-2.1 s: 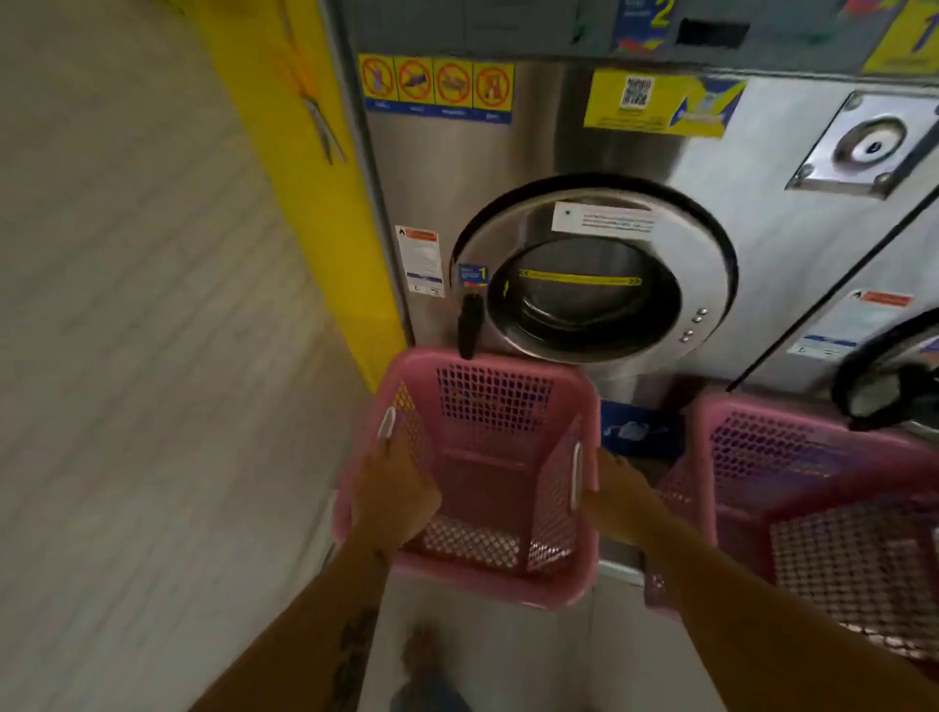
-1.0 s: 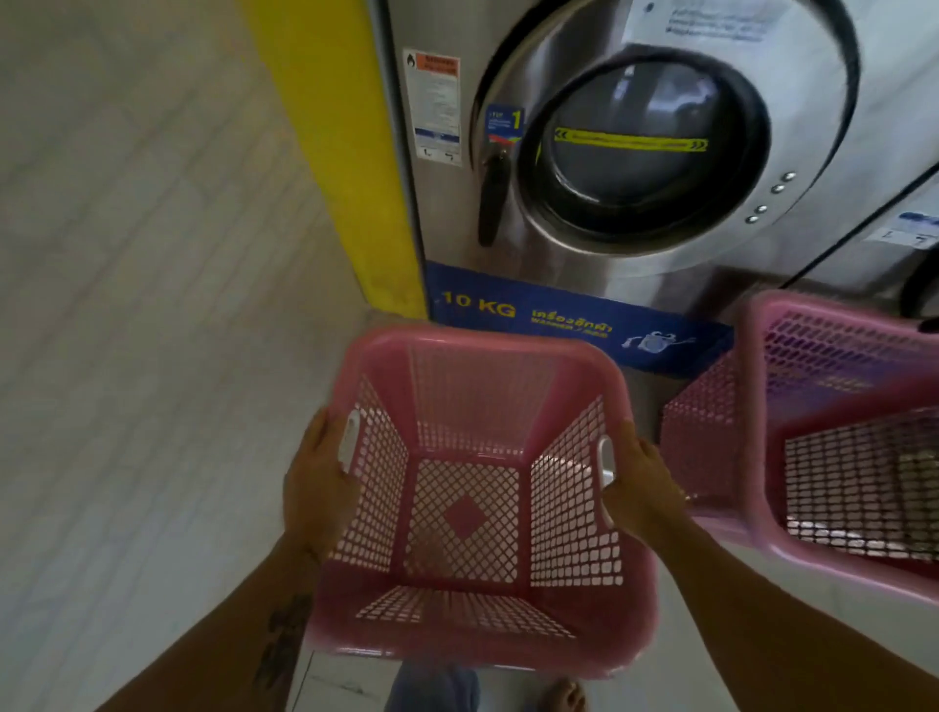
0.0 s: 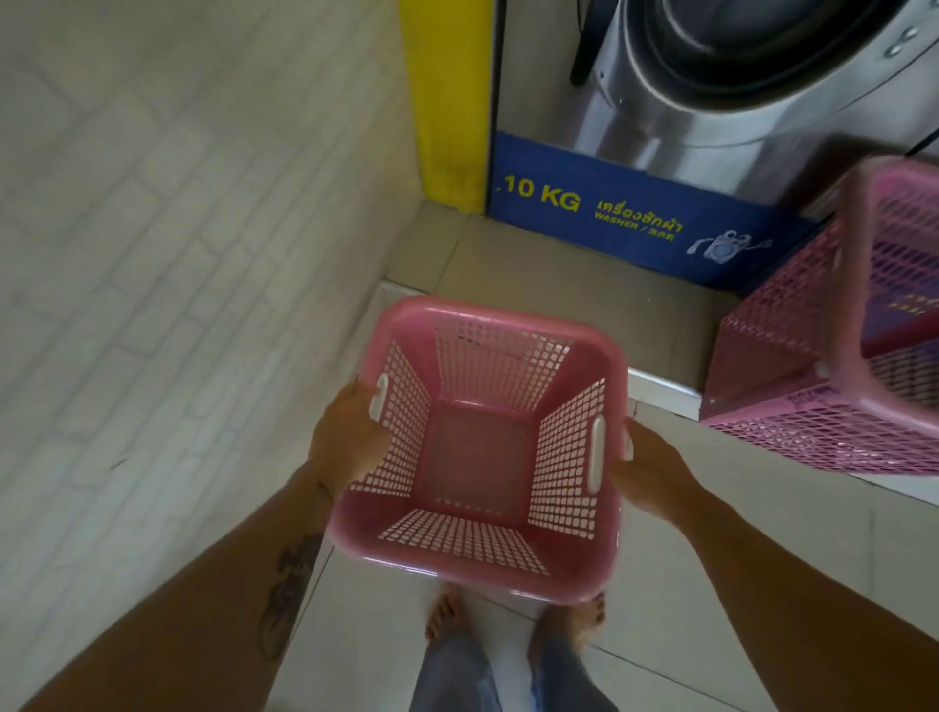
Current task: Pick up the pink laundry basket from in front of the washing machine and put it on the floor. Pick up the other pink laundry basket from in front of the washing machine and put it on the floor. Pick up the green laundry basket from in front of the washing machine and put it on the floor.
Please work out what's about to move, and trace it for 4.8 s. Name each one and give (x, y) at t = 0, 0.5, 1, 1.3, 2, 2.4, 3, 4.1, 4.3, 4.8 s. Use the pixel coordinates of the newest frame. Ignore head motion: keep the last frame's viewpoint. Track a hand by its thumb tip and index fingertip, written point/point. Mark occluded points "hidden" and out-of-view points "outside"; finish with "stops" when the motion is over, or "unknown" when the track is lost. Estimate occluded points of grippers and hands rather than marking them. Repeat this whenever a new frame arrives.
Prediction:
pink laundry basket: (487, 449) (445, 403) stops
pink laundry basket: (848, 323) (848, 323) (848, 323) (848, 323) (896, 365) (892, 405) (826, 515) (729, 489) stops
left hand: (378, 430)/(380, 382) (718, 415)/(714, 336) outside outside (872, 298)/(875, 224) (865, 313)/(881, 253) (766, 459)/(782, 387) outside outside outside
right hand: (604, 464)/(604, 430) outside unknown

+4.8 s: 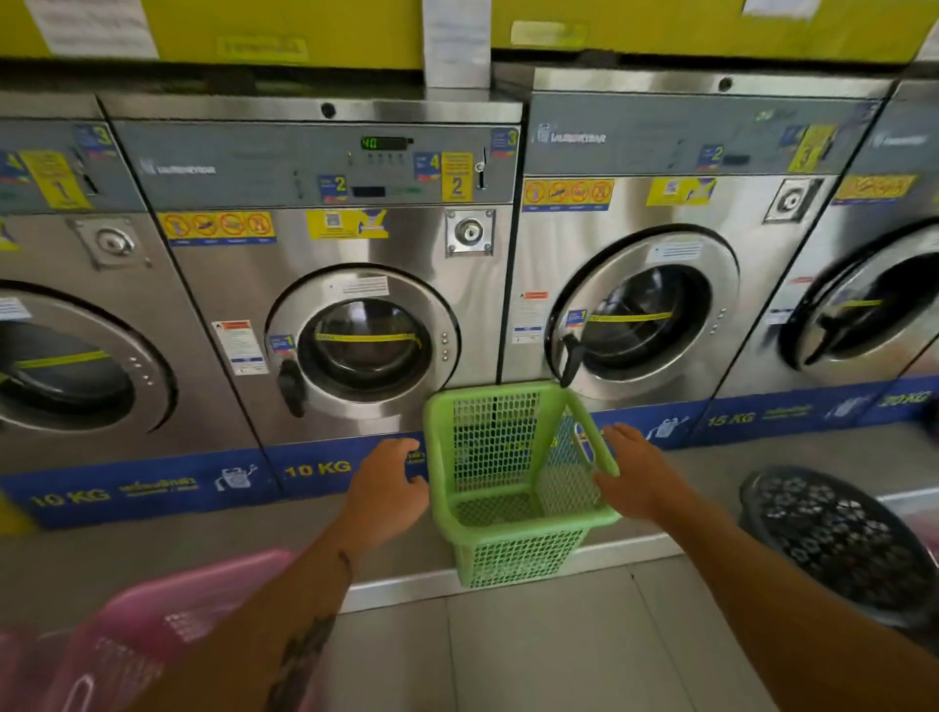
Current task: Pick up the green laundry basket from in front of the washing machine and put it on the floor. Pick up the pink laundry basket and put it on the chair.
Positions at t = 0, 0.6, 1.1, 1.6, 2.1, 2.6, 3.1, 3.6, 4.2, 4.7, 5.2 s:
green laundry basket: (518, 477) (518, 477) (522, 470) (512, 522) (480, 613) (495, 635) (478, 634) stops
left hand: (423, 472)/(420, 440) (458, 424)/(449, 406) (449, 482)/(432, 440) (418, 521)/(408, 486) (370, 618)/(361, 569) (397, 660)/(383, 613) (377, 630)/(382, 601) (298, 669)/(310, 651) outside outside outside
right hand: (593, 473)/(604, 431) (601, 418)/(605, 394) (584, 449)/(579, 412) (586, 492)/(576, 451) (557, 591)/(549, 540) (560, 618)/(562, 570) (533, 604)/(533, 558) (509, 594)/(506, 531) (130, 684)/(160, 584) outside outside

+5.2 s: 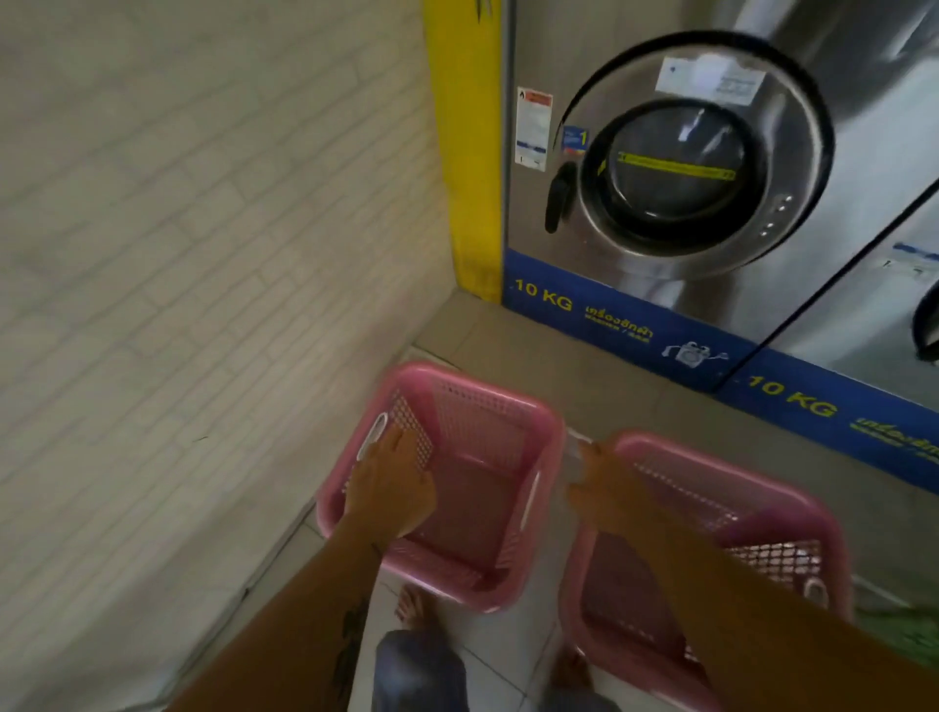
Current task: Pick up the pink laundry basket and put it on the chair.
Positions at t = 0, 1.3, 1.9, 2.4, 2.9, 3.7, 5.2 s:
pink laundry basket: (448, 484) (419, 505) outside hidden hidden hidden hidden
left hand: (422, 467)/(416, 423) (285, 473)/(281, 414) outside unknown
right hand: (573, 488)/(570, 449) (528, 430)/(515, 363) (471, 652)/(413, 564) outside unknown

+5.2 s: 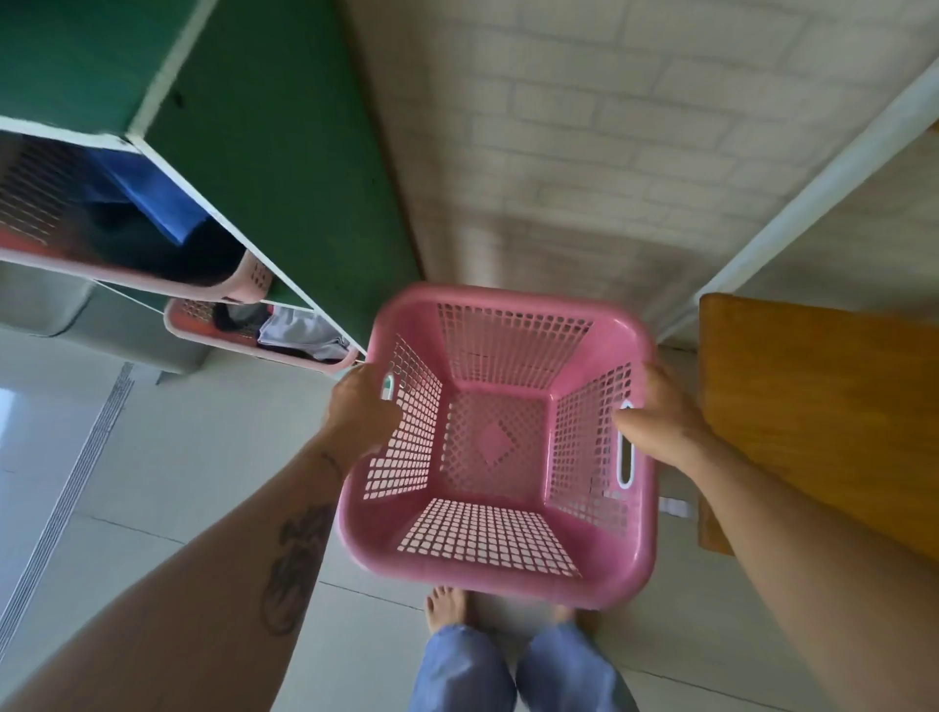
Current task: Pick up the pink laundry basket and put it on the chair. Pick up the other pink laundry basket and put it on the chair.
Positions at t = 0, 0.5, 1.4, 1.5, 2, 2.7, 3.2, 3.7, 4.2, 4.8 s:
pink laundry basket: (502, 443) (492, 501) stops
left hand: (382, 406)/(394, 361) (673, 423)/(710, 356) unknown
right hand: (621, 423)/(614, 374) outside unknown

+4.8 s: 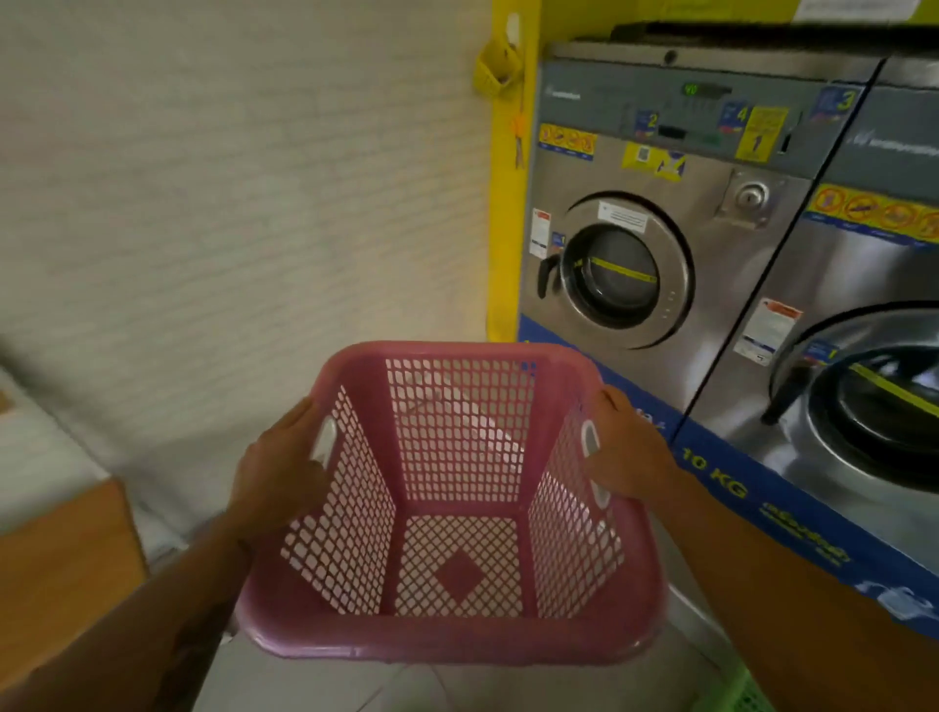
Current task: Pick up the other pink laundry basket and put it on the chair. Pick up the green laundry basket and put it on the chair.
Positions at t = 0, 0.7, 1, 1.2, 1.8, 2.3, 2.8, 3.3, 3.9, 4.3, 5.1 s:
pink laundry basket: (458, 502) outside outside outside outside outside outside outside outside stops
right hand: (575, 458)/(579, 393) outside outside outside outside outside outside outside outside unknown

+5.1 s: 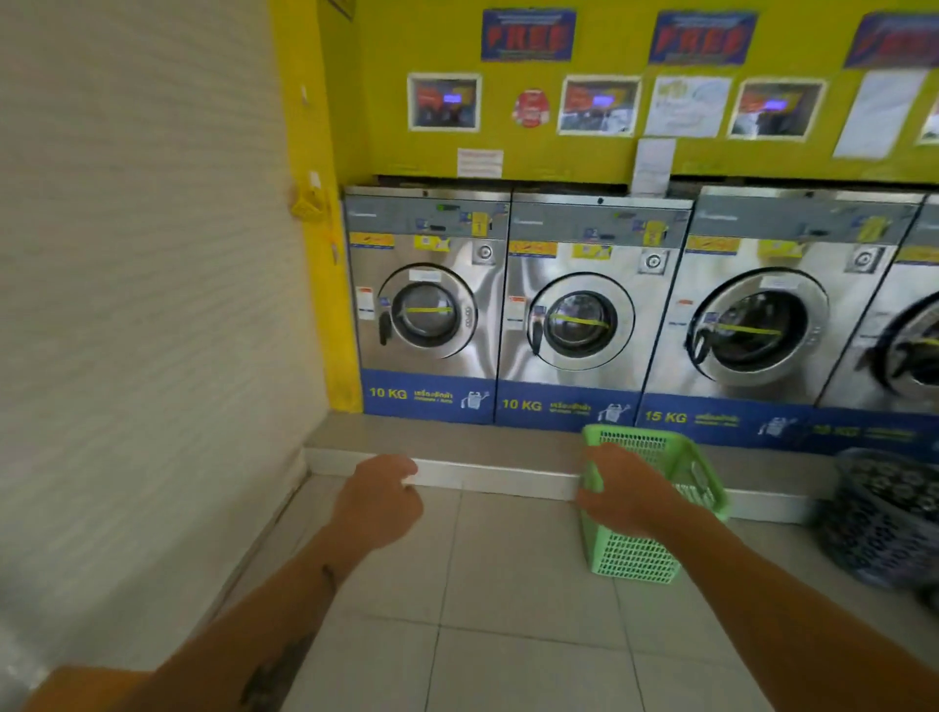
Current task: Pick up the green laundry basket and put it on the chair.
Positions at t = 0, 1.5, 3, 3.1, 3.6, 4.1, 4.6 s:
green laundry basket: (653, 499) (653, 499) (656, 430) (652, 428) (593, 499) outside outside
left hand: (410, 489)/(413, 472) (635, 402)/(624, 396) (617, 402)/(598, 377) (617, 407)/(594, 381) (607, 533)/(555, 485) outside unknown
right hand: (575, 487)/(584, 449) (724, 410)/(729, 402) (724, 389)/(706, 362) (717, 385)/(697, 356) (640, 415)/(604, 382) (515, 613)/(449, 565) outside

